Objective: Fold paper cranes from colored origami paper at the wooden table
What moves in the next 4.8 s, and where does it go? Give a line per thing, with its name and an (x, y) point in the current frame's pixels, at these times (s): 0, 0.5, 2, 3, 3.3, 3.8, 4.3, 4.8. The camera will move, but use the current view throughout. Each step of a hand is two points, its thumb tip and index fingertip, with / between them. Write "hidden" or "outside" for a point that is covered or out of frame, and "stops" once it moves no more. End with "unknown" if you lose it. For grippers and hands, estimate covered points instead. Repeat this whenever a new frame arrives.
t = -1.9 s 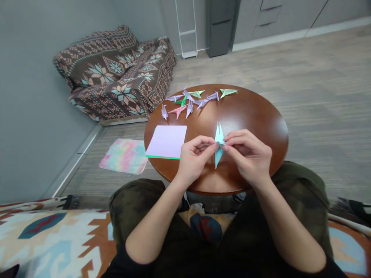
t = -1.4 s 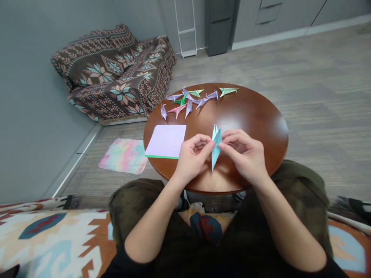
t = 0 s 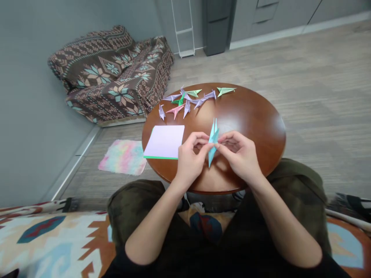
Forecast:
left hand: (214, 144)/(209, 139) (216, 144)/(212, 144) (218, 154)/(215, 151) (220, 149)/(209, 142) (219, 147)/(212, 144) (217, 144)/(211, 143) (216, 147)/(213, 148) (215, 146)/(211, 144)
right hand: (213, 146)/(220, 143) (218, 144)/(218, 145) (214, 153)/(217, 151) (214, 151)/(221, 146) (213, 147)/(219, 144) (213, 146)/(215, 149) (213, 146)/(218, 146) (212, 148)/(217, 151)

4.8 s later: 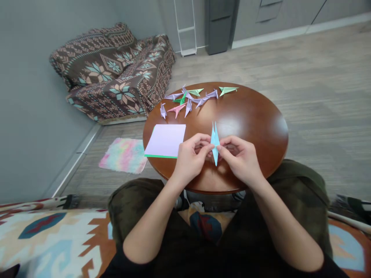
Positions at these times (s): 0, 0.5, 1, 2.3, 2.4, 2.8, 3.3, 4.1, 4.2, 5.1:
right hand: (214, 148)/(219, 150) (221, 146)/(224, 143) (222, 149)/(218, 147) (219, 148)/(217, 146) (219, 148)/(217, 146) (220, 146)/(219, 148) (220, 147)/(214, 145) (223, 145)/(218, 146) (222, 145)/(218, 146) (218, 146)/(218, 148)

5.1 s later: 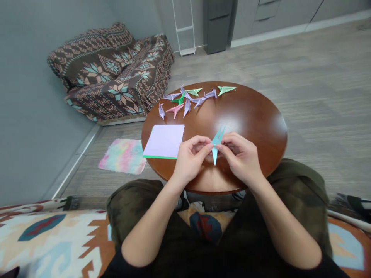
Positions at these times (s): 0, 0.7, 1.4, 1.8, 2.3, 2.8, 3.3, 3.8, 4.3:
light blue origami paper crane: (216, 144) (212, 142) (212, 144) (211, 148) (214, 144) (213, 145) (214, 152) (215, 153) (216, 157)
left hand: (218, 145)/(213, 146) (214, 142)/(210, 144) (215, 145)/(212, 140) (215, 146)/(215, 142) (213, 146)/(204, 145) (214, 148)/(210, 145) (212, 152)/(213, 153) (217, 154)/(213, 153) (221, 158)/(214, 156)
right hand: (217, 147)/(217, 149) (215, 142)/(215, 143) (215, 144)/(216, 145) (215, 147)/(216, 143) (217, 146)/(221, 147) (216, 147)/(216, 144) (215, 151)/(215, 153) (214, 155)/(218, 154) (214, 161)/(220, 157)

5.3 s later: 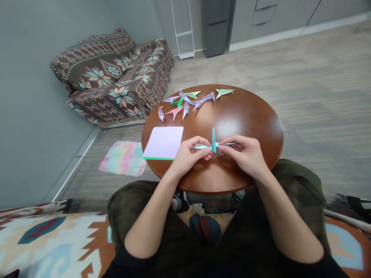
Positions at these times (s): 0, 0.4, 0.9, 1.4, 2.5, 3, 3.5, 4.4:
light blue origami paper crane: (214, 144) (215, 144) (214, 146) (213, 142) (211, 144) (209, 146) (209, 149) (210, 152)
left hand: (214, 150)/(210, 147) (212, 150)/(210, 147) (214, 149)/(211, 145) (211, 145)/(206, 136) (216, 147)/(212, 146) (211, 148)/(209, 150) (209, 151)/(210, 153) (208, 153)/(208, 157)
right hand: (219, 148)/(220, 148) (219, 147)/(220, 146) (217, 149)/(217, 148) (215, 147)/(215, 145) (214, 147)/(214, 148) (214, 149)/(213, 154) (214, 151)/(213, 154) (212, 153)/(212, 156)

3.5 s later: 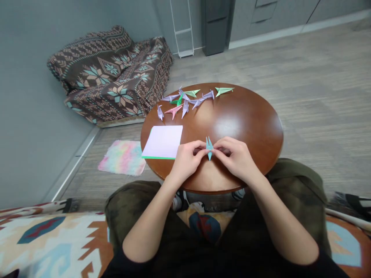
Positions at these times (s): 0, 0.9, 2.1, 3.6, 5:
light blue origami paper crane: (209, 148) (209, 151) (209, 147) (210, 143) (206, 140)
left hand: (209, 150)/(210, 152) (208, 152)/(208, 157) (209, 150)/(207, 142) (209, 146)/(204, 139) (210, 141)/(211, 140)
right hand: (214, 150)/(213, 153) (212, 152)/(212, 155) (214, 147)/(219, 146) (214, 150)/(214, 156) (203, 151)/(212, 166)

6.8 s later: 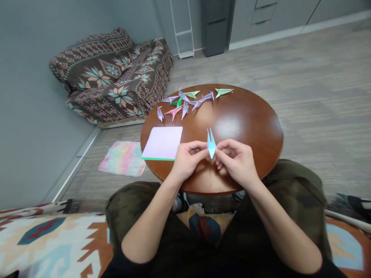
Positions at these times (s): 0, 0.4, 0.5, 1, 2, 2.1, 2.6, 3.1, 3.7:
left hand: (215, 151)/(214, 147) (216, 151)/(213, 148) (215, 151)/(214, 148) (213, 154)/(215, 151) (215, 151)/(212, 151) (213, 148)/(212, 149) (209, 144)/(209, 145) (212, 145)/(213, 146) (212, 145)/(212, 146)
right hand: (213, 150)/(216, 154) (212, 150)/(217, 149) (214, 150)/(215, 148) (216, 153)/(211, 155) (218, 154)/(212, 157) (215, 154)/(212, 154) (211, 149)/(216, 151) (213, 147)/(214, 150) (210, 148)/(217, 144)

